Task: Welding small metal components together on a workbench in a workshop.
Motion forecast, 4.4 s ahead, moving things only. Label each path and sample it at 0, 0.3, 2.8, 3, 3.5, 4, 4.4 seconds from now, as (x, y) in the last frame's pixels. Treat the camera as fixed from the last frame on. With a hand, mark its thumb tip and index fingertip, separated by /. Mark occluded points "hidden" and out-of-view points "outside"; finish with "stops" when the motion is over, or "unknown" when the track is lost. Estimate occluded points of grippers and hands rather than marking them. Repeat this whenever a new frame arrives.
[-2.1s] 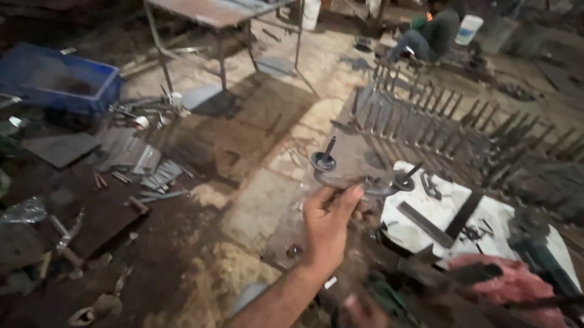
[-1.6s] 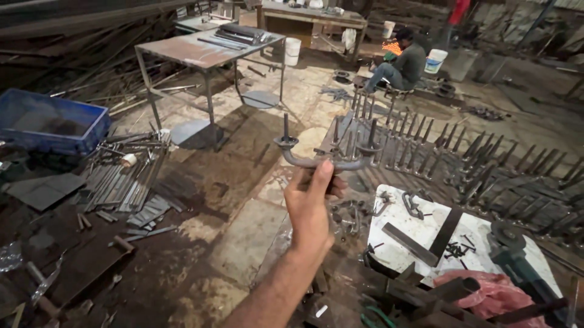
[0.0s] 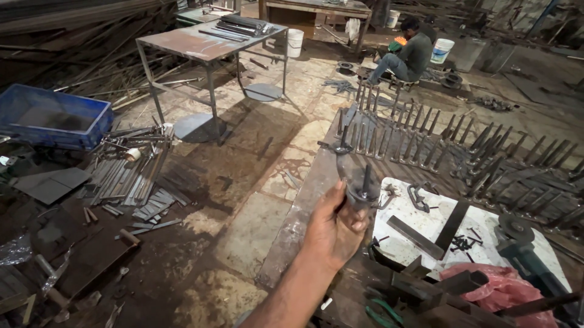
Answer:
U-shaped metal handle with round end plates: (345, 178) (345, 180) (324, 232) (328, 246) (324, 254) (312, 263) (271, 284)
small black bolt: (367, 179) (360, 186) (346, 258) (344, 269) (341, 273) (338, 276) hidden
left hand: (339, 183)/(351, 185) (338, 187)/(348, 189) (320, 233)/(327, 235) (324, 245)/(328, 250) (319, 256)/(325, 259) (312, 266)/(312, 265) (257, 296)/(264, 282)

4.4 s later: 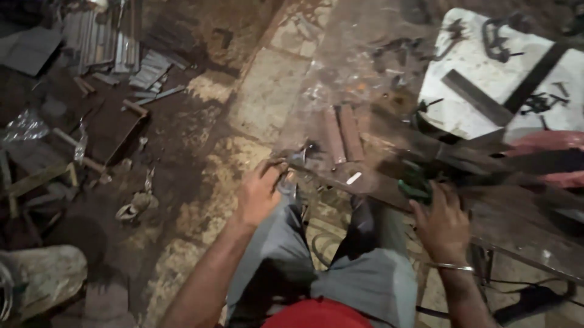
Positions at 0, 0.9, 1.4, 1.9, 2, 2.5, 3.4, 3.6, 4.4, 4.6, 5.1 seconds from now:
U-shaped metal handle with round end plates: (294, 166) (281, 167) (286, 161) (287, 161) (289, 161) (290, 166) (292, 167) (292, 169) (291, 171) (294, 176) (283, 173)
green-handled pliers: (418, 185) (428, 197) (397, 188) (392, 189) (395, 188) (358, 207) (321, 186) (324, 176) (322, 168) (322, 171) (347, 204)
left hand: (279, 178)/(285, 163) (277, 184)/(279, 175) (278, 182)/(280, 175) (278, 181)/(287, 168) (278, 182)/(288, 166) (279, 188)/(291, 170) (280, 191)/(291, 173) (281, 192)/(292, 174) (280, 192)/(291, 174) (283, 193)/(295, 176) (275, 190)/(284, 172)
right hand: (413, 201)/(433, 184) (435, 216)/(445, 208) (391, 205)/(404, 188) (411, 203)/(388, 178) (415, 204)/(392, 180) (361, 221)/(356, 209) (325, 197)/(330, 183) (328, 190)/(331, 173) (324, 185)/(329, 165) (324, 188)/(330, 169) (351, 222)/(360, 199)

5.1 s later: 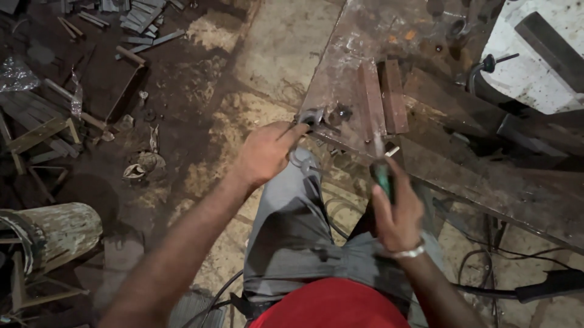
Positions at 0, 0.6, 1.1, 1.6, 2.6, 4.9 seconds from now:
U-shaped metal handle with round end plates: (306, 130) (315, 152) (383, 111) (370, 89) (370, 89) (366, 82)
green-handled pliers: (381, 169) (455, 165) stops
left hand: (294, 147)/(305, 125) (312, 147)/(322, 148) (382, 110)/(371, 117) (293, 126)/(291, 132) (357, 119)/(359, 106) (367, 120)/(370, 112)
right hand: (380, 184)/(392, 159) (397, 192)/(425, 162) (374, 144)/(397, 131) (356, 131)/(394, 107) (378, 236)/(397, 220) unknown

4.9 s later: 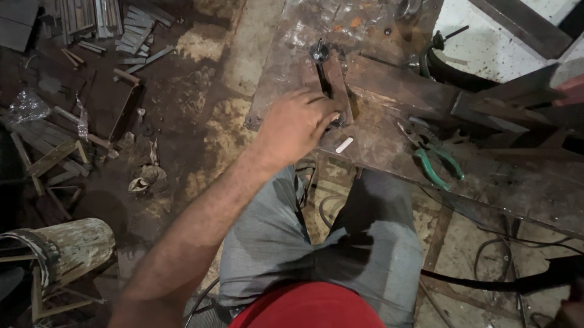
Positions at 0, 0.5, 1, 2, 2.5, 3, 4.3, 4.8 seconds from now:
MIG welding torch: (557, 276) (551, 281) (516, 259) (432, 207) (419, 198) (421, 196) (463, 224) (404, 244)
left hand: (338, 119)/(341, 110) (337, 114)/(334, 107) (341, 118)/(341, 109) (346, 120)/(343, 109) (344, 122)/(346, 111) (343, 123)/(347, 112) (294, 113)/(293, 91) (312, 193)/(298, 203)

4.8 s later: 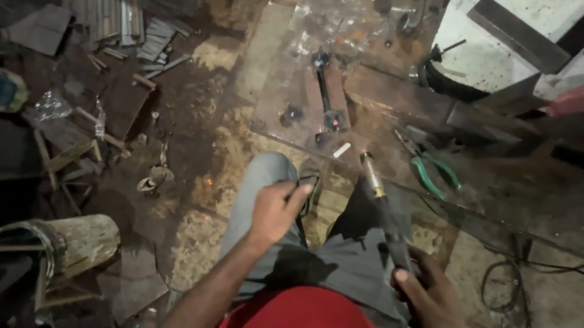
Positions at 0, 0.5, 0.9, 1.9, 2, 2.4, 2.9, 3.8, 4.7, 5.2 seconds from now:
MIG welding torch: (394, 241) (413, 241) (406, 242) (392, 248) (393, 236) (368, 195) (353, 192) (413, 215) outside outside
left hand: (307, 185)/(293, 196) (323, 195)/(310, 202) (320, 172)/(305, 159) (321, 121)/(300, 96) (320, 121)/(299, 97) (317, 124)/(297, 97) (314, 123)/(295, 99) (345, 184)/(343, 161) (381, 239)/(381, 225) (339, 227)/(337, 219)
right hand: (399, 263)/(407, 254) (409, 263)/(413, 246) (407, 268)/(412, 246) (402, 270)/(411, 246) (403, 262)/(415, 240) (390, 220)/(403, 209) (382, 217)/(404, 192) (433, 235)/(438, 221) outside/(498, 327) outside/(548, 321)

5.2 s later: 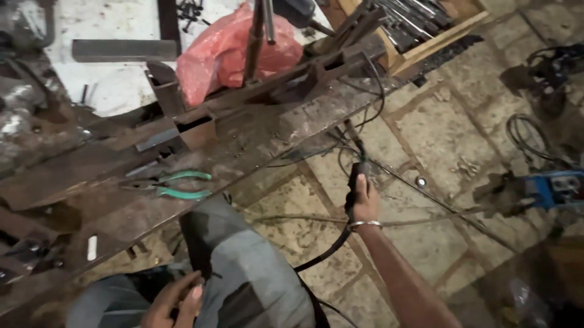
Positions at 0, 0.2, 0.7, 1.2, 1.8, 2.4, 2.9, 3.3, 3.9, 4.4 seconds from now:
green-handled pliers: (173, 185) (173, 185) (173, 185) (173, 185) (173, 185) (111, 220) (67, 225) (36, 243) (58, 233) (129, 216)
MIG welding torch: (359, 175) (360, 176) (355, 179) (343, 167) (308, 194) stops
left hand: (195, 282)/(193, 275) (197, 290)/(195, 278) (188, 301)/(188, 288) (173, 307)/(174, 294) outside outside outside outside outside outside
right hand: (363, 174)/(353, 185) (360, 175)/(352, 187) (356, 179)/(349, 191) (346, 175)/(345, 177) (173, 208)/(178, 181) (133, 232)/(130, 219) (108, 235)/(89, 221) (62, 250)/(45, 241) (98, 243)/(78, 233) (155, 228)/(144, 216)

